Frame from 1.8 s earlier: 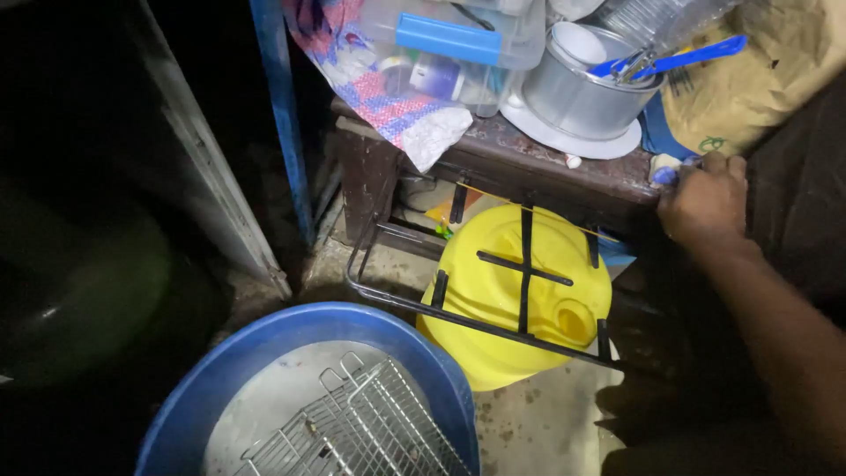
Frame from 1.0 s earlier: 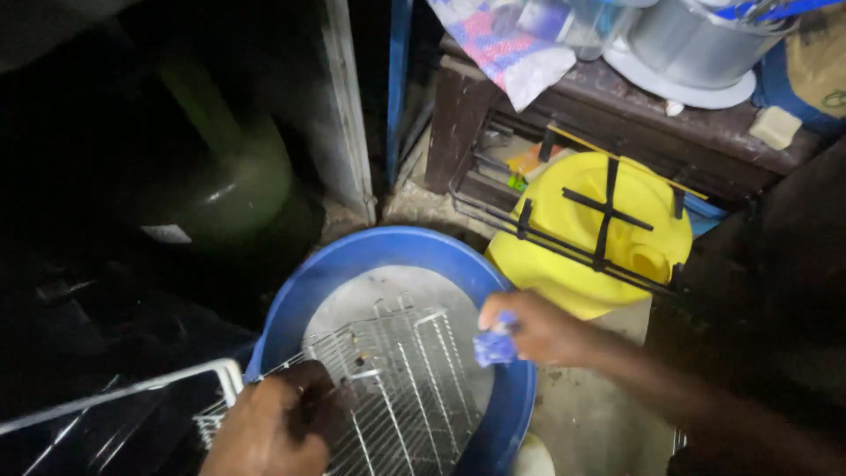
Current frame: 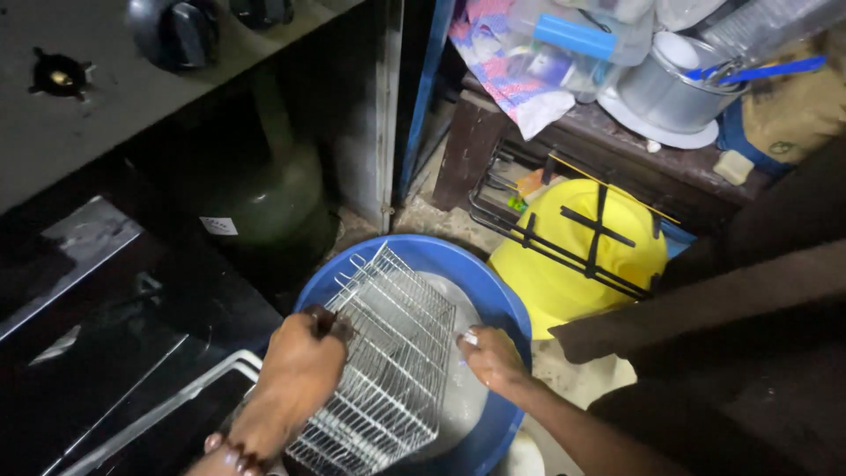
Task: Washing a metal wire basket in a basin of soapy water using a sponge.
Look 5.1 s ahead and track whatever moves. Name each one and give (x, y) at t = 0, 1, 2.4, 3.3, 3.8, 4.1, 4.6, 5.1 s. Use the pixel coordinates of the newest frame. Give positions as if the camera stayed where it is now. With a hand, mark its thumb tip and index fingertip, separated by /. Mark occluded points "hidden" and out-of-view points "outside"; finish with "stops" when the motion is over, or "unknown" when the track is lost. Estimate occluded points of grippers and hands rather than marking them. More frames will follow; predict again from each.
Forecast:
metal wire basket: (377, 364) (358, 361) (355, 372) (358, 368) (360, 367) (360, 368) (365, 366) (385, 367)
small blue sponge: (469, 340) (463, 351) hidden (439, 358) (446, 355) (449, 353) (454, 350) hidden
left hand: (341, 326)/(345, 339) (340, 318)/(345, 319) (337, 338)/(334, 344) (343, 327)/(334, 335) (339, 330)/(334, 339) (331, 333)/(323, 339) (348, 324)/(339, 335) (363, 326)/(354, 332)
right hand: (456, 336)/(466, 357) (468, 354)/(458, 355) (442, 377)/(443, 359) (431, 340)/(431, 338) (433, 344)/(429, 343) (428, 349)/(423, 346) (456, 344)/(461, 336) (450, 366)/(453, 354)

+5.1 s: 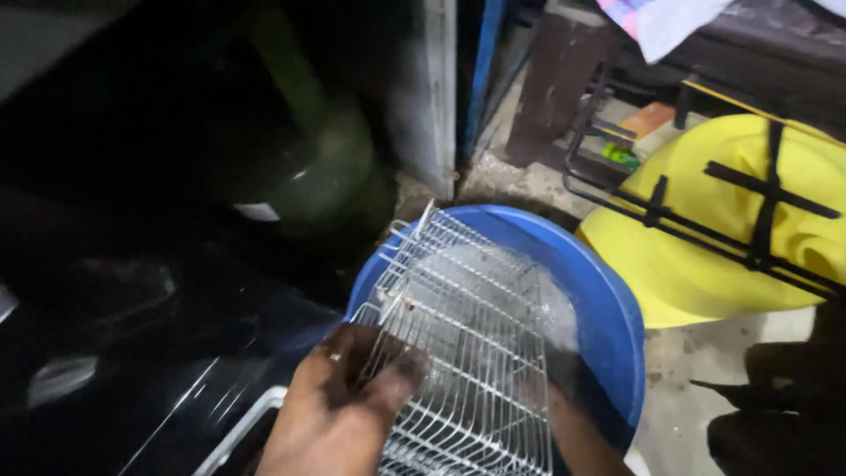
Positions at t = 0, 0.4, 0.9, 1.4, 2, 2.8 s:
metal wire basket: (456, 354) (461, 356) (444, 372) (450, 405) (475, 360) (461, 353)
left hand: (421, 360)/(410, 363) (427, 362)/(412, 355) (406, 329)/(399, 332) (390, 331)/(414, 312) (379, 295)/(402, 315) (377, 330)/(407, 293)
right hand: (530, 344)/(534, 330) (541, 330)/(541, 326) (513, 343)/(509, 351) (528, 359)/(526, 352) (527, 366)/(526, 371) (542, 362)/(537, 358)

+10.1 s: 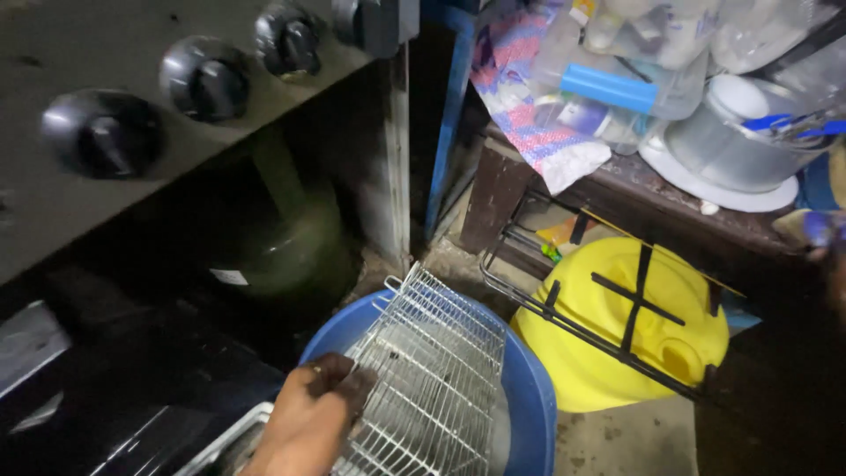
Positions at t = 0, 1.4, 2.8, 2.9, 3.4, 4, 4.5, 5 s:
metal wire basket: (426, 377) (451, 432) outside outside (443, 472) outside (440, 472) (441, 474)
small blue sponge: hidden (409, 439) (453, 414) (429, 472) outside (433, 475) (421, 463) outside
left hand: (369, 375)/(361, 393) (372, 403)/(349, 471) (429, 413)/(402, 470) (430, 412)/(405, 472) (425, 401)/(394, 460) (420, 397)/(390, 456) (381, 375)/(386, 448) (344, 361)/(409, 436)

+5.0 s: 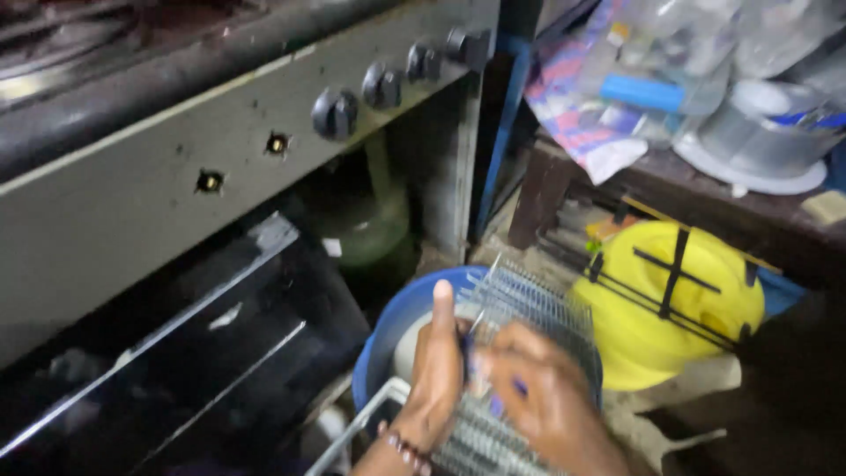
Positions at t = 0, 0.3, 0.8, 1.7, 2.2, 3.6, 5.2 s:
metal wire basket: (509, 370) (493, 374) (520, 369) (540, 412) (540, 402) (506, 425) (568, 429)
small blue sponge: (484, 368) (480, 354) (523, 314) (516, 346) (569, 312) (554, 379) (613, 434)
left hand: (436, 288)/(484, 345) (429, 287)/(470, 347) (501, 321)/(482, 350) (497, 359)/(476, 388) (493, 365)/(456, 394) (478, 380)/(444, 407) (536, 407)/(512, 424)
right hand: (482, 368)/(475, 382) (479, 354)/(471, 354) (515, 316)/(502, 303) (529, 337)/(507, 333) (562, 320)/(550, 321) (562, 379)/(542, 363) (622, 449)/(611, 436)

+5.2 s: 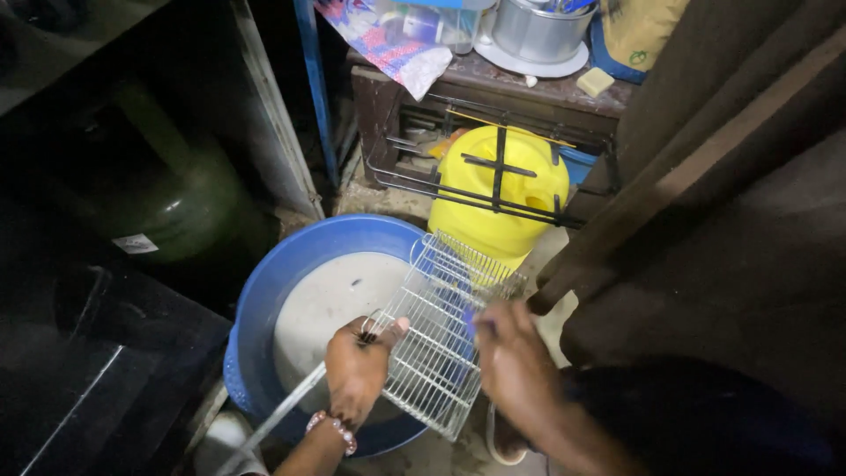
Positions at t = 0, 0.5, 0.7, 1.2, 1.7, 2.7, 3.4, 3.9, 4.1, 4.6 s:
metal wire basket: (439, 331) (442, 323) (435, 316) (438, 314) (449, 318) (460, 311) (462, 334) (457, 351) (460, 354) (466, 345)
small blue sponge: (475, 320) (422, 371) (468, 273) (487, 258) (433, 350) (406, 326) (446, 270) (450, 279) (478, 255) (483, 246)
left hand: (407, 323)/(390, 347) (402, 300)/(381, 333) (400, 297)/(382, 318) (402, 300)/(384, 335) (402, 307)/(383, 344) (389, 317)/(399, 330) (397, 325)/(404, 333) (394, 329)/(400, 330) (399, 329)/(406, 336) (404, 325)/(407, 332)
right hand: (483, 329)/(474, 322) (439, 358)/(439, 360) (478, 284)/(466, 290) (497, 254)/(482, 257) (451, 358)/(439, 354) (426, 330)/(411, 338) (445, 283)/(428, 271) (455, 281)/(443, 268) (472, 260)/(460, 255) (477, 250)/(468, 245)

